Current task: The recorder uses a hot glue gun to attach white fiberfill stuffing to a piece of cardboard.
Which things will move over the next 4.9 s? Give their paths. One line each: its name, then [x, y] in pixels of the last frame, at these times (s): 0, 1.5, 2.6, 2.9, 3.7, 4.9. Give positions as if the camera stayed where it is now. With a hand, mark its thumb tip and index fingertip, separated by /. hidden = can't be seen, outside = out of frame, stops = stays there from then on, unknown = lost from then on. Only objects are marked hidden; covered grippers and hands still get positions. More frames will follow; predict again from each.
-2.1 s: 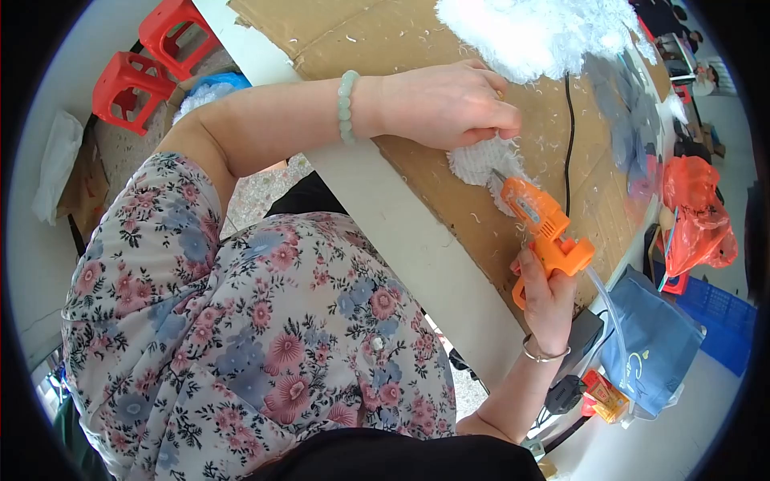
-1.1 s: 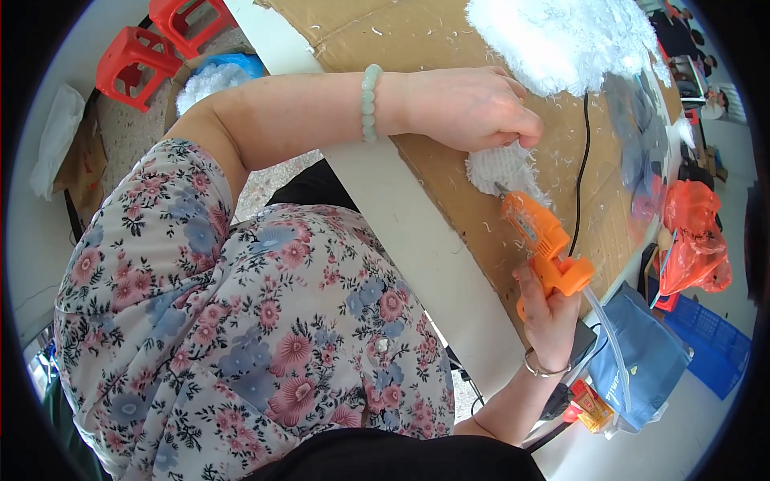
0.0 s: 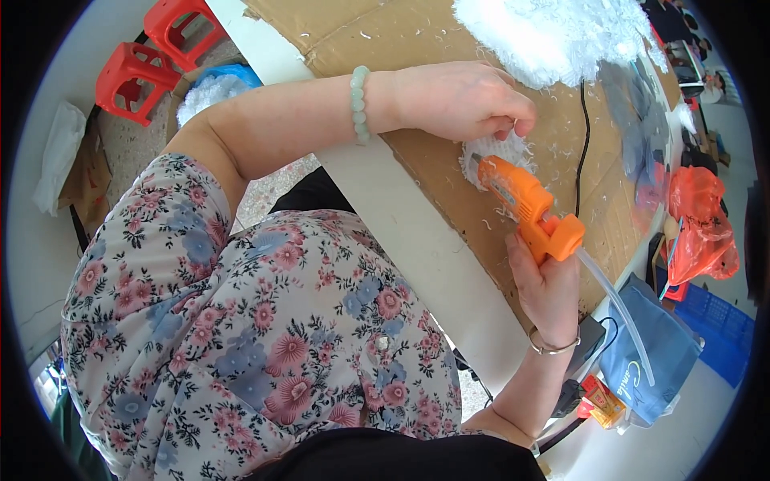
orange hot glue gun: [531, 209] [599, 231] [602, 201] [615, 205] [612, 204] [612, 199]
white furry fabric piece: [497, 154] [516, 164] [530, 149] [548, 155] [540, 146] [548, 137]
left hand: [504, 123]/[513, 130] [516, 113]/[526, 124] [492, 129]/[504, 123] [512, 159]/[532, 147] [487, 125]/[485, 117] [499, 89]/[523, 97]
right hand: [510, 242]/[523, 231] [583, 258]/[567, 247] [598, 216]/[576, 202] [604, 221]/[589, 205] stops

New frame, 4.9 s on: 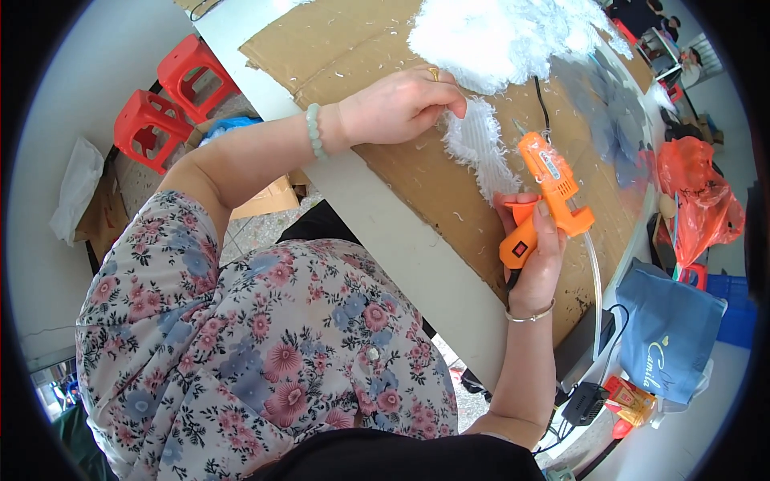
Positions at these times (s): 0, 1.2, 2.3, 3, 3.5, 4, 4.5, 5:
orange hot glue gun: [551, 186] [580, 234] [539, 251] [527, 244] [518, 221] [523, 221] [535, 243] [563, 252]
white furry fabric piece: [481, 144] [474, 165] [481, 187] [477, 181] [474, 169] [472, 169] [477, 173] [484, 182]
left hand: [435, 112]/[456, 114] [471, 125]/[479, 125] [466, 165]/[468, 166] [470, 157]/[471, 162] [478, 143]/[492, 147] [475, 140]/[489, 146] [479, 146]/[489, 151] [481, 151]/[489, 155]
right hand: [540, 207]/[528, 195] [565, 262]/[555, 242] [521, 275]/[526, 270] [509, 269]/[515, 265] [504, 247]/[510, 243] [506, 249]/[513, 248] [515, 269]/[521, 265] [541, 279]/[543, 271]

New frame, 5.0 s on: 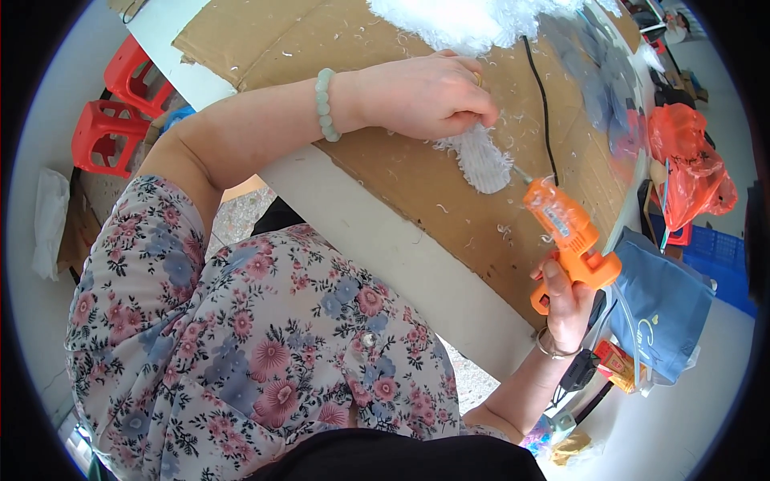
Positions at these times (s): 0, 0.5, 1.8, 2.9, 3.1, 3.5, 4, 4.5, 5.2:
orange hot glue gun: [570, 233] [618, 211] [561, 143] [579, 156] [562, 159] [564, 150] [565, 144] [569, 143] [576, 141]
white furry fabric piece: [478, 153] [475, 85] [486, 113] [489, 139] [483, 140] [487, 138] [489, 134] [488, 136] [493, 129]
left hand: [471, 116]/[482, 121] [486, 177]/[497, 165] [464, 146]/[464, 137] [473, 142]/[489, 122] [469, 144]/[483, 123] [473, 138]/[483, 118] [463, 135]/[468, 129] [471, 123]/[467, 118] [480, 128]/[486, 103]
right hand: [546, 265]/[548, 255] [612, 227]/[591, 222] [551, 145]/[532, 143] [566, 159]/[543, 150] [556, 162]/[530, 149] [558, 152]/[533, 142] [557, 148]/[533, 137] [559, 149]/[533, 136] [564, 146]/[541, 129]

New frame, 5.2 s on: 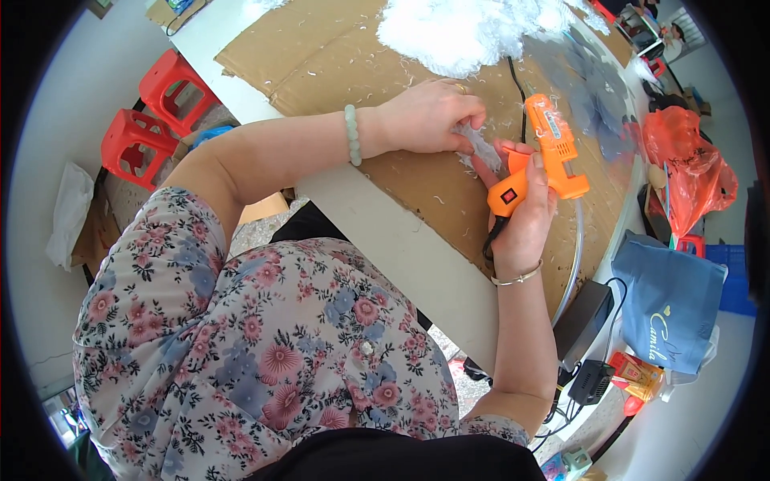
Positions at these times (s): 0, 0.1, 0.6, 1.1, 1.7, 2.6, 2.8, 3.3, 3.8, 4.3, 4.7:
orange hot glue gun: [551, 152] [559, 155] [573, 160] [586, 158] [569, 155] [513, 131] [531, 157] [525, 162] [503, 115] [483, 89] [502, 74]
white furry fabric piece: [479, 146] [479, 148] [477, 162] [485, 165] [474, 154] [444, 110] [433, 92] outside outside outside outside
left hand: [468, 145]/[473, 123] [469, 143]/[473, 123] [462, 145]/[483, 150] [466, 153]/[484, 162] [459, 130]/[482, 138] [408, 75]/[416, 67] [367, 51]/[382, 37] outside outside outside outside
right hand: [540, 156]/[520, 143] [549, 159]/[530, 144] [560, 162]/[543, 150] [568, 159]/[551, 148] [549, 158]/[531, 150] [491, 137]/[476, 134] [500, 160]/[483, 146] [508, 166]/[494, 152] [483, 125]/[471, 119] [464, 95]/[451, 98] [484, 78]/[468, 83]

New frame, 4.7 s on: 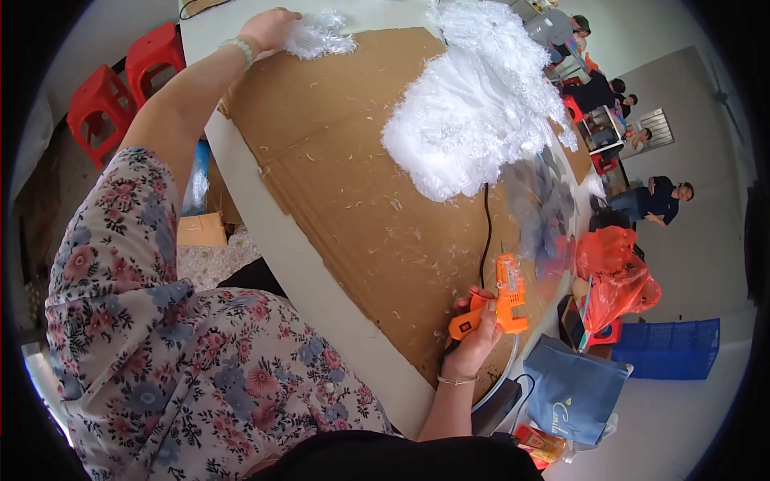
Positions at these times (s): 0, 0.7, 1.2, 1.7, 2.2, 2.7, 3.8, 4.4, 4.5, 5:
orange hot glue gun: [505, 298] [513, 337] [531, 333] [538, 332] [543, 342] [531, 338] [530, 335] [532, 337] [537, 340] [540, 347]
white furry fabric piece: [318, 35] [359, 74] stops
white furry fabric piece: hidden hidden hidden [559, 102] [522, 252] [431, 277] stops
left hand: [279, 27]/[294, 16] outside [528, 113]/[535, 111] [586, 93]/[586, 90] [569, 280]/[567, 277] [421, 309]/[441, 314] [476, 296]/[479, 286] [448, 278]/[454, 269] [460, 277]/[463, 268] [538, 264]/[535, 257]
right hand: [494, 301]/[479, 292] [502, 341]/[486, 331] [517, 337]/[508, 327] [526, 335]/[513, 326] [536, 337]/[526, 329] [524, 334]/[517, 325] [519, 332]/[511, 324] [516, 335]/[509, 323] [522, 338]/[517, 326] [537, 344]/[528, 336]

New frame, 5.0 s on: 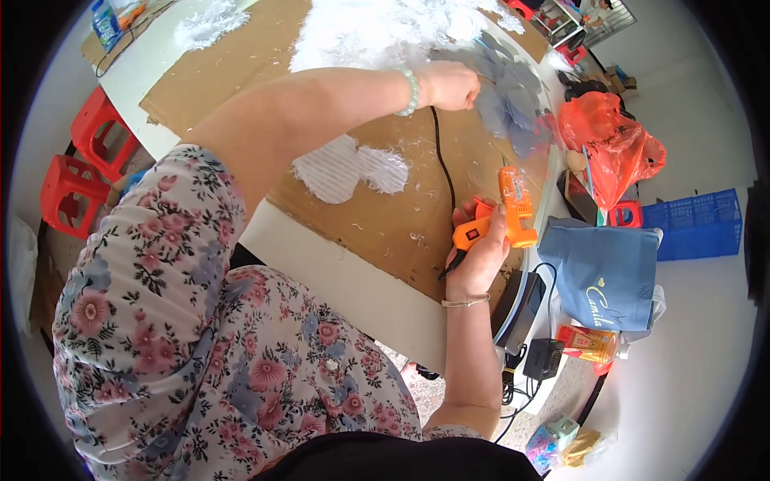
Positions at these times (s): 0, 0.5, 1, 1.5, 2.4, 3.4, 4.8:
orange hot glue gun: [513, 212] [537, 228] [511, 221] [530, 218] [454, 233] [445, 238] [335, 186]
white furry fabric piece: [349, 170] [349, 170] [349, 170] [349, 170] [349, 170] [320, 182] [316, 187]
clear plastic cutout: hidden [498, 186] [476, 181] [487, 170] [285, 168] [279, 192] hidden
left hand: [470, 106]/[465, 101] [490, 166]/[487, 134] [474, 169]/[483, 140] [487, 169]/[488, 133] [262, 147]/[275, 148] [269, 165]/[282, 163] [234, 206]/[239, 185]
right hand: [505, 206]/[488, 200] [529, 225]/[507, 217] [501, 217]/[480, 210] [521, 213]/[502, 206] [445, 233]/[433, 220] [436, 238]/[426, 225] [318, 192]/[312, 190]

